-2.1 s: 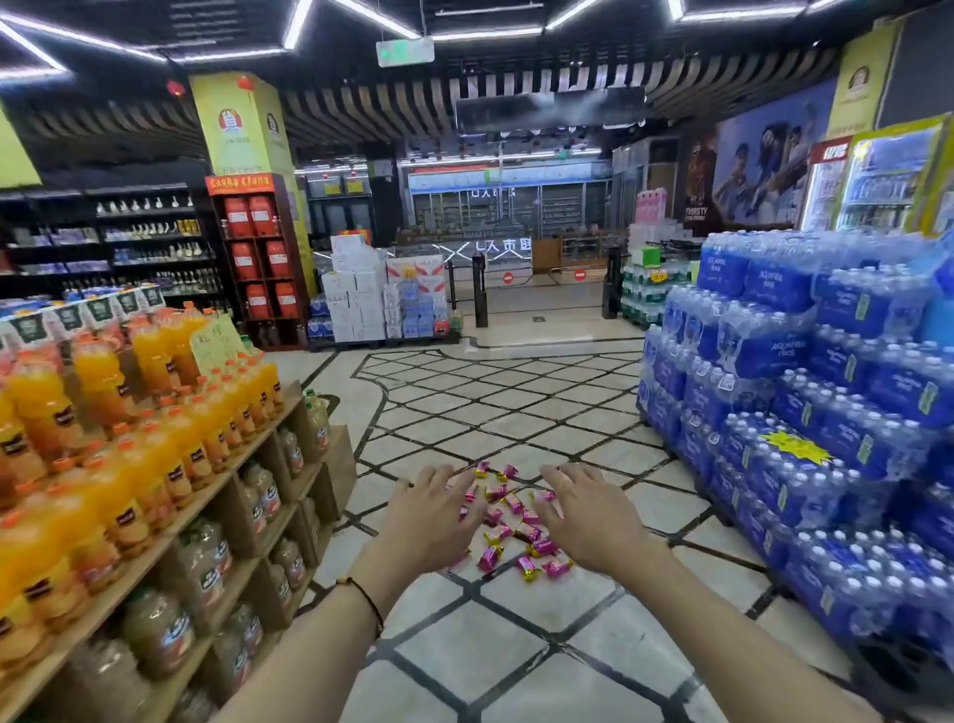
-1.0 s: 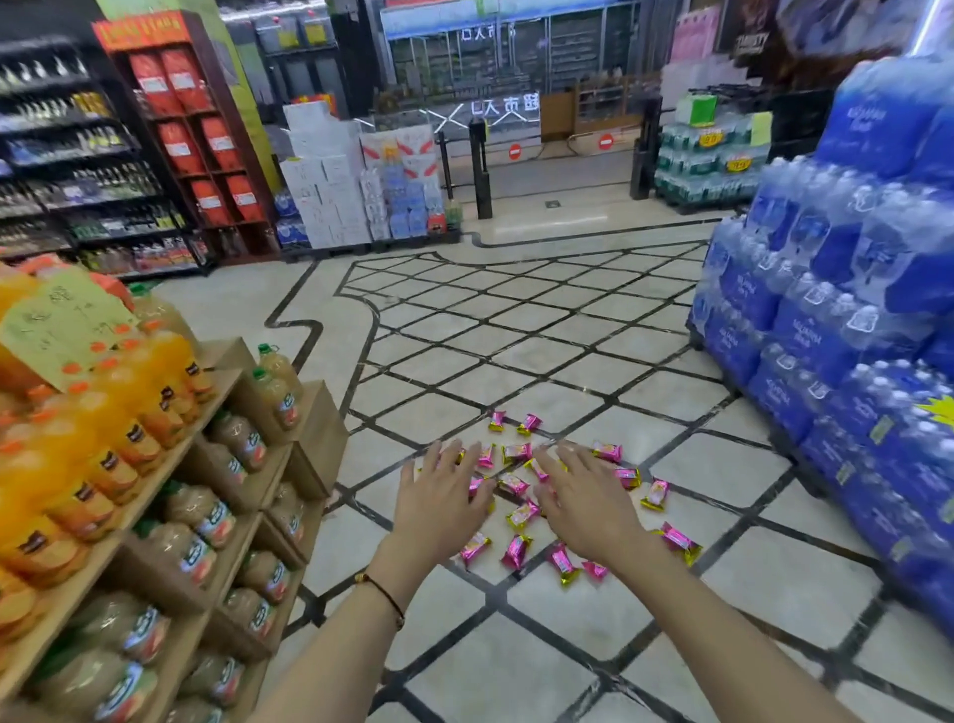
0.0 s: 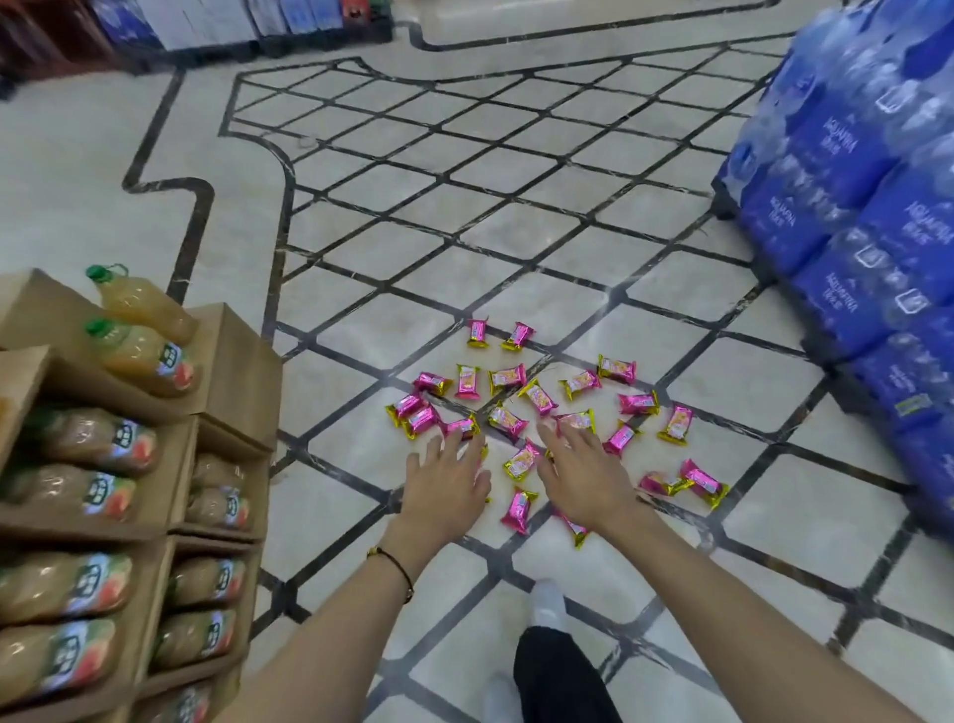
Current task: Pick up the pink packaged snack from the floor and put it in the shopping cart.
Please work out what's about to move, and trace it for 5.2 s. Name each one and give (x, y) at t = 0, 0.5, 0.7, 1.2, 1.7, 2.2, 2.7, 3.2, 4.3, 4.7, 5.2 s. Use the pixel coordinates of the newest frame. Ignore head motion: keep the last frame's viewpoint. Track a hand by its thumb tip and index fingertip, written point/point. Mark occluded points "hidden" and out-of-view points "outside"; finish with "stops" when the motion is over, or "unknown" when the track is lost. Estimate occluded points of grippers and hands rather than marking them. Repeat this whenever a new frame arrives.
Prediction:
pink and gold snack packet: (471, 505) (471, 505) (471, 505) (471, 505) (460, 501) (448, 458) (441, 380) (478, 256) outside outside hidden
pink and gold snack packet: (519, 510) (519, 510) (519, 510) (519, 510) (519, 501) (518, 458) (539, 372) (612, 250) outside hidden hidden
left hand: (486, 470)/(479, 434) (487, 464)/(484, 448) (476, 489)/(476, 469) (478, 514)/(482, 488) (468, 510)/(469, 489) (459, 467)/(456, 445) (447, 386)/(438, 360) (478, 269)/(468, 239) outside outside unknown
right hand: (540, 456)/(542, 421) (519, 459)/(522, 444) (514, 490)/(517, 473) (506, 504)/(523, 484) (508, 505)/(521, 483) (508, 465)/(520, 438) (522, 385)/(537, 349) (589, 268)/(610, 212) outside unknown

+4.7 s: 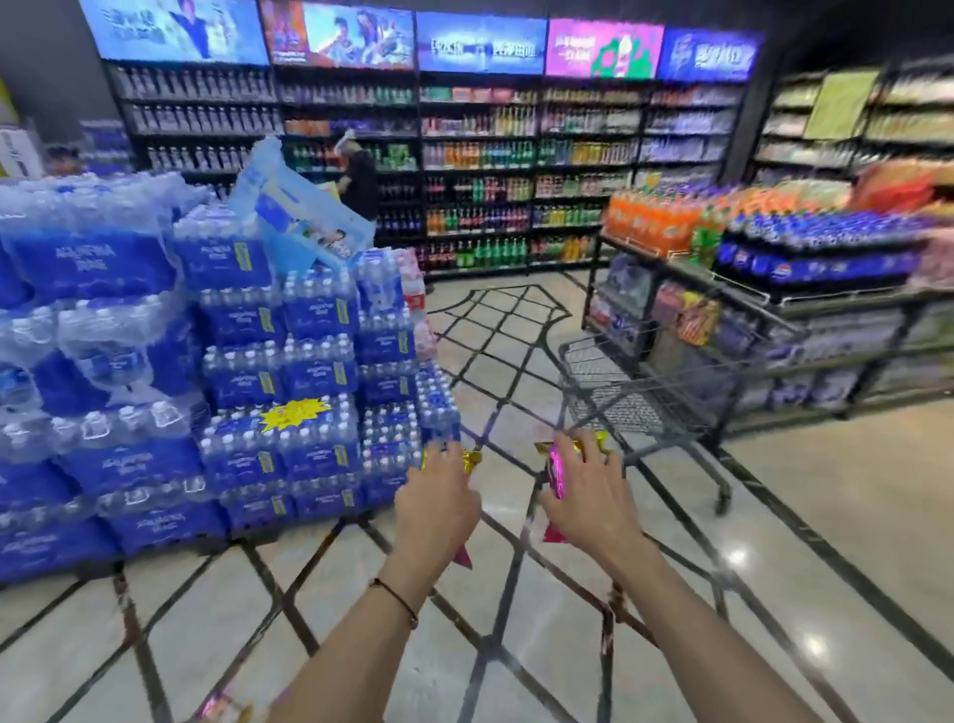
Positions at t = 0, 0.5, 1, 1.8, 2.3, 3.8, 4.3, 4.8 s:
pink and gold snack packet: (461, 484) (666, 435) (674, 352) (683, 303) (656, 309) (629, 374) (639, 339) hidden
pink and gold snack packet: (560, 477) (745, 437) (730, 351) (704, 301) (678, 314) (647, 385) (629, 396) (629, 396)
left hand: (463, 491)/(453, 457) (666, 444)/(651, 423) (670, 363)/(664, 347) (683, 314)/(674, 304) (657, 317)/(649, 310) (633, 377)/(622, 375) (637, 339)/(627, 340) (624, 306)/(614, 305)
right hand: (544, 492)/(556, 435) (730, 445)/(739, 410) (721, 356)/(727, 336) (698, 305)/(699, 292) (676, 314)/(673, 303) (645, 381)/(644, 374) (653, 337)/(650, 334) (638, 298)/(632, 293)

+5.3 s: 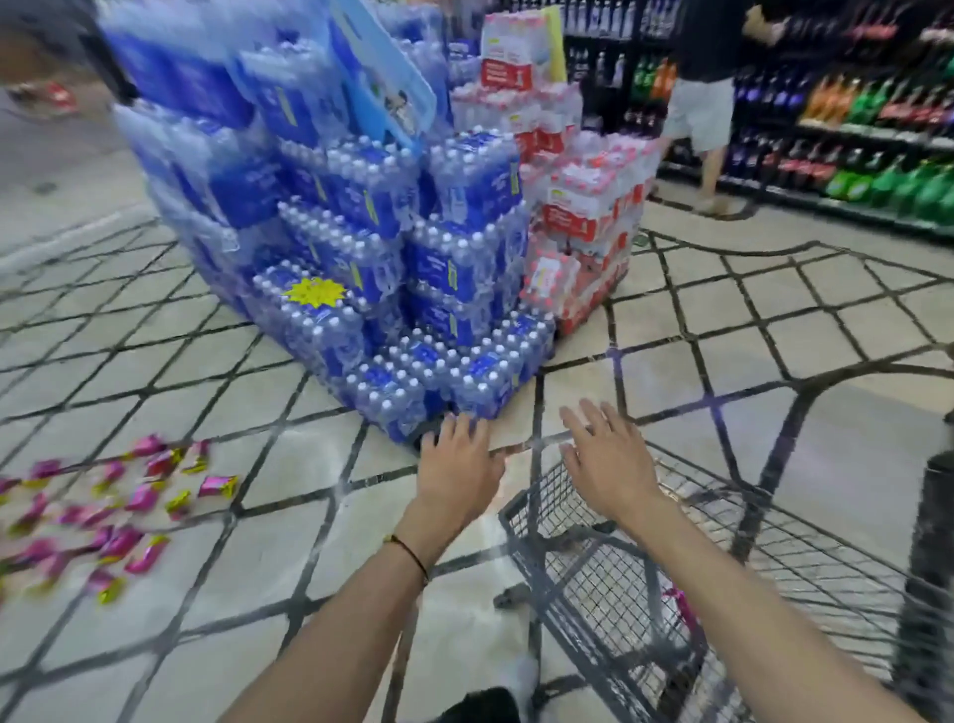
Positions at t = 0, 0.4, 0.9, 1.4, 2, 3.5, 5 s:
pink and gold snack packet: hidden hidden (101, 584) (101, 584) (101, 584) (101, 584) outside
pink and gold snack packet: hidden hidden (179, 508) (179, 508) (179, 508) (179, 508) outside
left hand: (500, 452)/(482, 426) (268, 545)/(247, 528) outside outside outside (108, 574)/(82, 578) outside
right hand: (567, 445)/(567, 411) (346, 499)/(343, 452) outside outside outside (164, 518)/(156, 506) outside

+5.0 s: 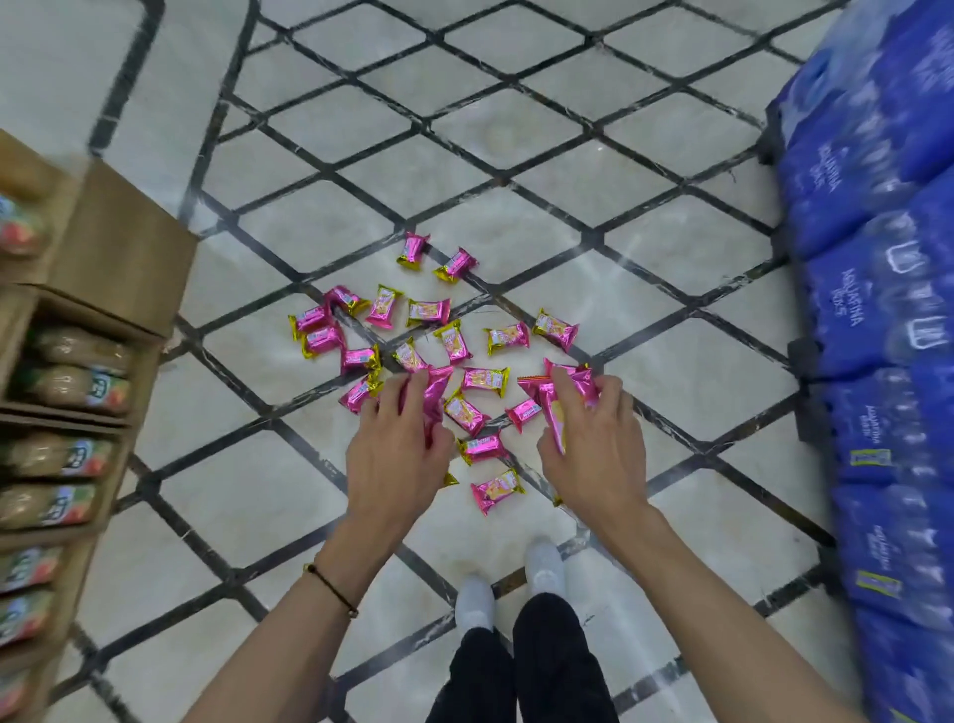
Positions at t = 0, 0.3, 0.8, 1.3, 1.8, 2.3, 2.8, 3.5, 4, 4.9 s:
pink and gold snack packet: (432, 405) (402, 362) (468, 303) (666, 279) outside hidden hidden hidden hidden outside
pink and gold snack packet: (562, 405) (587, 378) (733, 301) outside hidden hidden hidden hidden hidden outside
left hand: (437, 428)/(424, 379) (406, 386)/(387, 318) (481, 337)/(462, 248) (701, 333)/(731, 197) outside unknown
right hand: (548, 434)/(561, 372) (571, 411)/(597, 333) (703, 329)/(761, 232) outside unknown

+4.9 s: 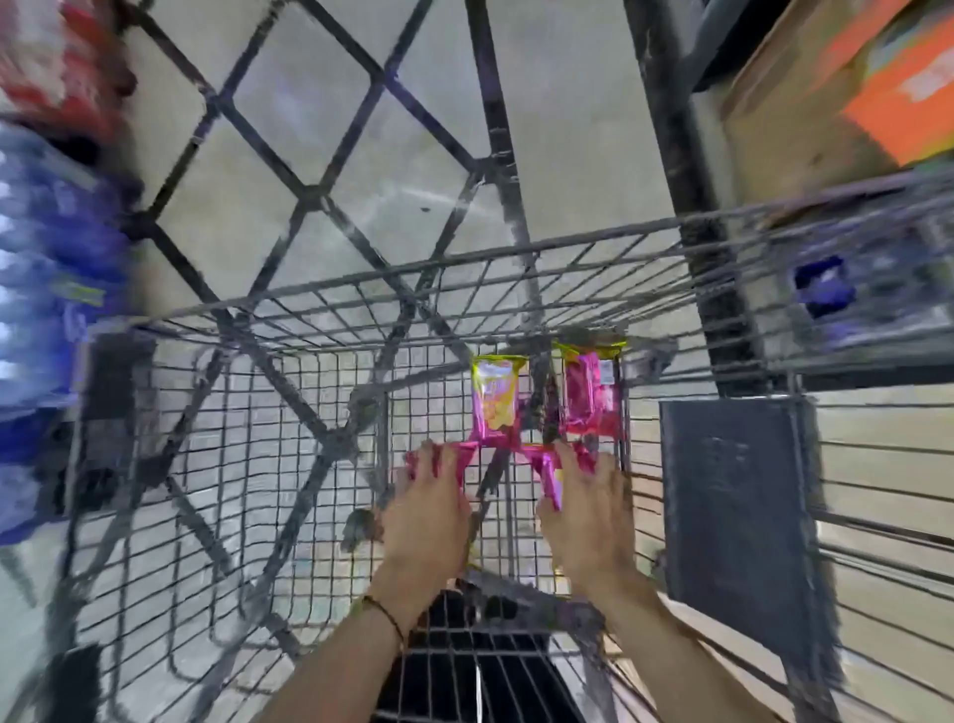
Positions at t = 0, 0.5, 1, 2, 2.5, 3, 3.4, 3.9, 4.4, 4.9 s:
pink and gold snack packet: (556, 474) (564, 469) (576, 506) hidden hidden hidden hidden hidden hidden hidden
left hand: (460, 492)/(449, 441) (454, 493)/(442, 445) (402, 515)/(395, 436) unknown
right hand: (542, 497)/(563, 433) (553, 489)/(575, 434) (574, 525)/(577, 441) unknown

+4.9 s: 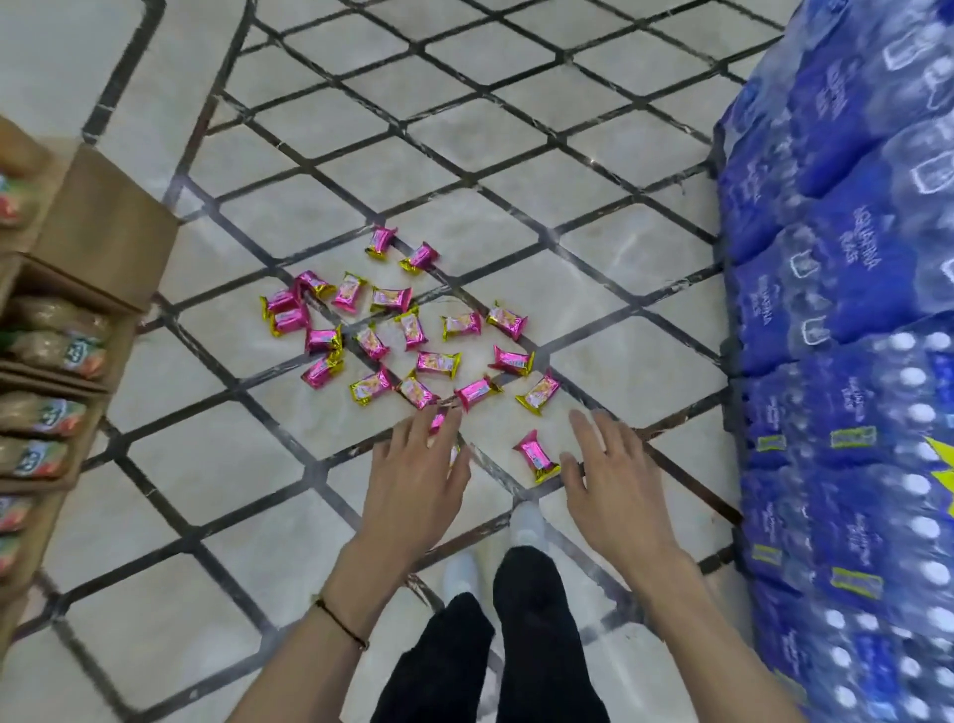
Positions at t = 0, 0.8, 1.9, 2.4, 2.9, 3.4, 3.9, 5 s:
pink and gold snack packet: (445, 462) (445, 462) (446, 449) (418, 361) (390, 225) (469, 59) outside hidden
pink and gold snack packet: (537, 456) (537, 456) (515, 445) (512, 359) (583, 245) (794, 103) outside hidden
left hand: (463, 453)/(454, 415) (448, 477)/(455, 451) (455, 463)/(452, 438) (432, 383)/(419, 340) (423, 251)/(373, 170) (511, 95)/outside outside unknown
right hand: (568, 459)/(577, 418) (520, 466)/(519, 447) (509, 449)/(509, 429) (499, 365)/(508, 331) (556, 247)/(589, 194) (755, 86)/outside outside unknown

